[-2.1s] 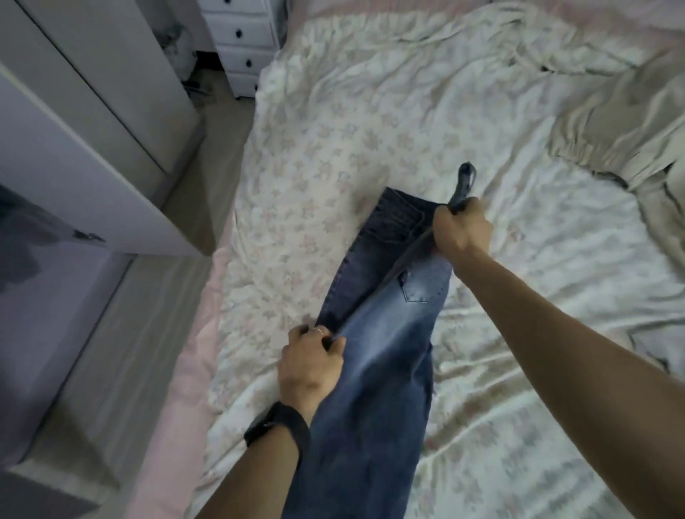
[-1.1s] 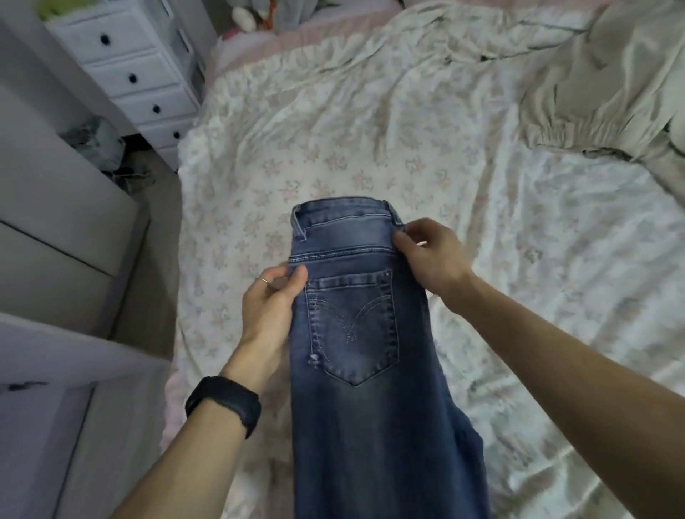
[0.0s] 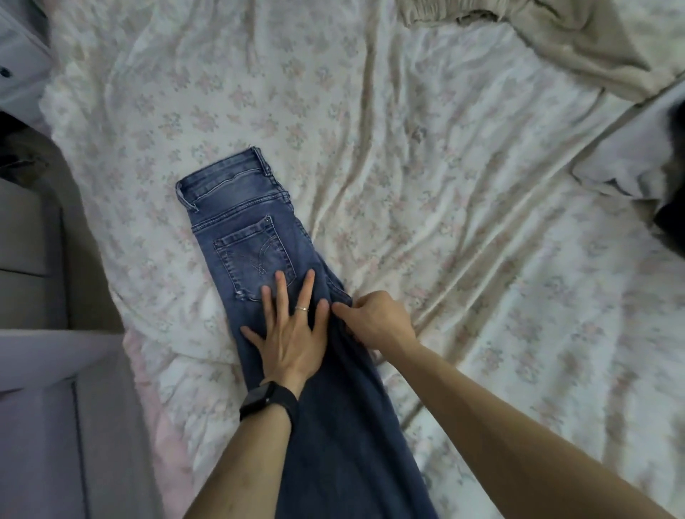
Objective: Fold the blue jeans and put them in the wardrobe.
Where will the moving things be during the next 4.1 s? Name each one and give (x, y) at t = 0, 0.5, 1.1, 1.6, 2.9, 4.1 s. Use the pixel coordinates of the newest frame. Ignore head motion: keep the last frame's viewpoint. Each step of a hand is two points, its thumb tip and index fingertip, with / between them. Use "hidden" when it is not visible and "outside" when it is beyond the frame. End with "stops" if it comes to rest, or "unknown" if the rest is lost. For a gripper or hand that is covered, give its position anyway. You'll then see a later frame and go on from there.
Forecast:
blue jeans: (326, 401) (335, 403) (342, 423) (336, 479) outside hidden
left hand: (324, 302)/(309, 271) (316, 299)/(308, 272) (292, 414)/(266, 394) outside outside unknown
right hand: (334, 301)/(347, 326) (358, 278)/(355, 289) (379, 416)/(387, 380) outside outside unknown

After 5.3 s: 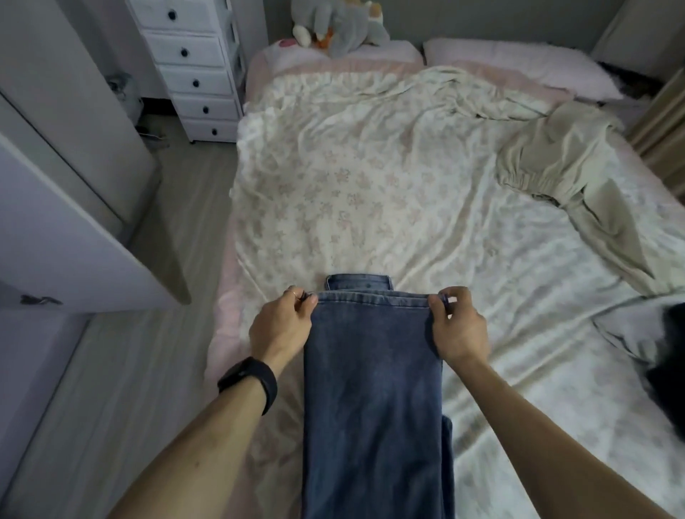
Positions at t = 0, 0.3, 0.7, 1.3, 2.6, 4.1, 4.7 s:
blue jeans: (374, 401) (371, 364) (367, 378) (367, 413) outside (397, 505) (395, 496)
left hand: (311, 292)/(303, 308) (322, 268)/(317, 276) (362, 327)/(357, 296) (325, 436)/(311, 402) outside (333, 419)/(318, 429) (381, 488)/(380, 443)
right hand: (436, 294)/(442, 297) (416, 268)/(421, 272) (370, 314)/(373, 291) (408, 438)/(418, 403) outside (435, 405)/(435, 418) (395, 499)/(398, 453)

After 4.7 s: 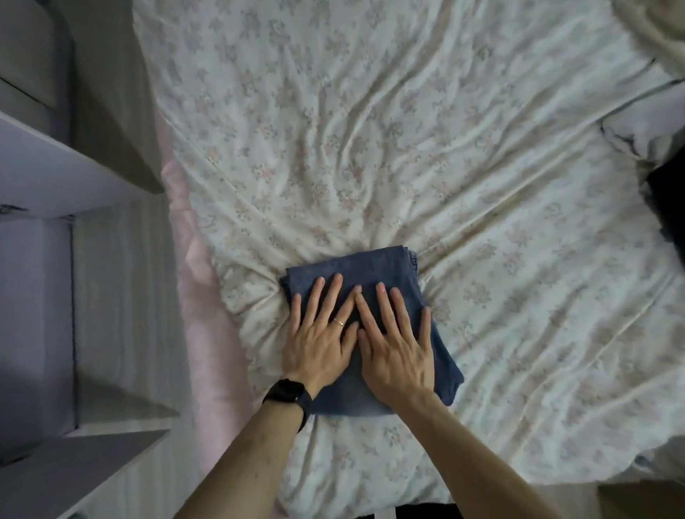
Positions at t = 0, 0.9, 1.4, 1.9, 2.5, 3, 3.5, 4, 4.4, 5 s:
blue jeans: (364, 332) (394, 340) (439, 349) (448, 356) hidden hidden hidden hidden hidden hidden
left hand: (352, 327)/(350, 291) (351, 281)/(347, 267) (383, 329)/(377, 311) (371, 352)/(360, 295) unknown
right hand: (363, 334)/(365, 297) (464, 370)/(469, 377) (488, 368)/(514, 351) (527, 392)/(548, 344) unknown

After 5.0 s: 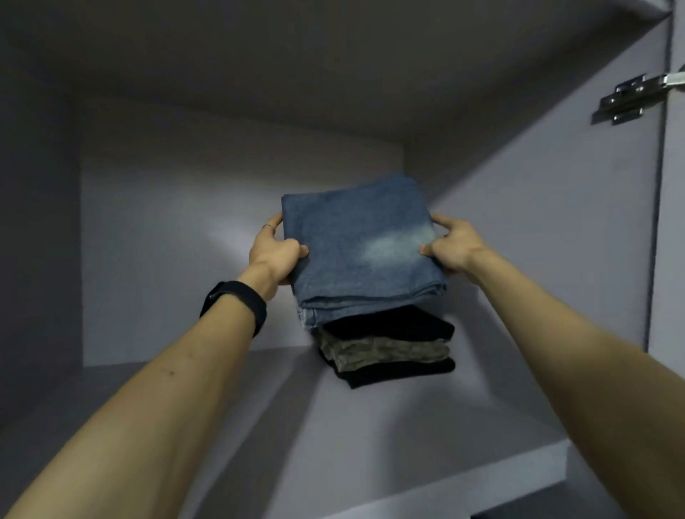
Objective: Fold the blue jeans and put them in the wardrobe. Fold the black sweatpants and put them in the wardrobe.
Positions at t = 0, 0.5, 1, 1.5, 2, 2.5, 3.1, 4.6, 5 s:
blue jeans: (364, 249) (383, 299) (377, 308) (376, 306) (375, 314) (410, 298) hidden hidden hidden
left hand: (300, 250)/(284, 213) (339, 286)/(337, 291) (360, 279)/(352, 278) (363, 271)/(354, 281) (377, 297)/(355, 287) (302, 338)/(297, 316) unknown
right hand: (422, 250)/(427, 217) (421, 292)/(425, 290) (360, 279)/(361, 285) (377, 277)/(391, 280) (365, 286)/(375, 291) (356, 281)/(349, 268) unknown

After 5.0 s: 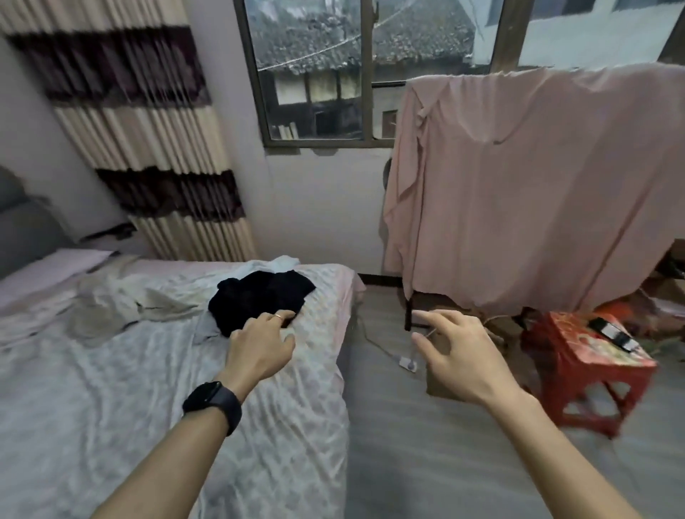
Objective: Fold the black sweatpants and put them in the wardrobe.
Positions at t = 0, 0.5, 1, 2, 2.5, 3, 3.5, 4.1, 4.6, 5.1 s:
black sweatpants: (260, 297) (260, 297) (260, 297) (260, 297) (260, 299) (262, 302) (269, 309) (270, 311) (270, 295) (277, 275)
left hand: (291, 330)/(291, 308) (258, 310)/(253, 294) (243, 271)/(237, 264) (249, 296)/(231, 303) (228, 326)/(227, 329) (255, 337)/(246, 348) (252, 303)/(234, 314) (252, 295)/(261, 305) (236, 287)/(241, 276) (247, 251)/(256, 243)
right hand: (415, 336)/(413, 313) (356, 288)/(349, 271) (310, 244)/(305, 235) (275, 275)/(266, 272) (294, 289)/(296, 291) (248, 293)/(253, 286) (297, 302)/(295, 310) (251, 292)/(248, 295) (253, 278)/(228, 267) (274, 259)/(261, 260)

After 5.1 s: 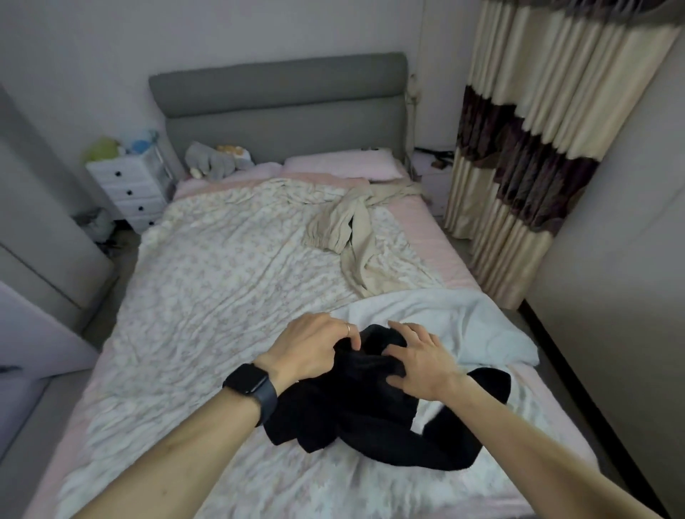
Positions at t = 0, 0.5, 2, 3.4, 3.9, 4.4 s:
black sweatpants: (369, 396) (313, 441) hidden hidden hidden outside
left hand: (317, 341)/(359, 340) (220, 379)/(276, 359) unknown
right hand: (386, 375)/(380, 351) (373, 455)/(389, 459) unknown

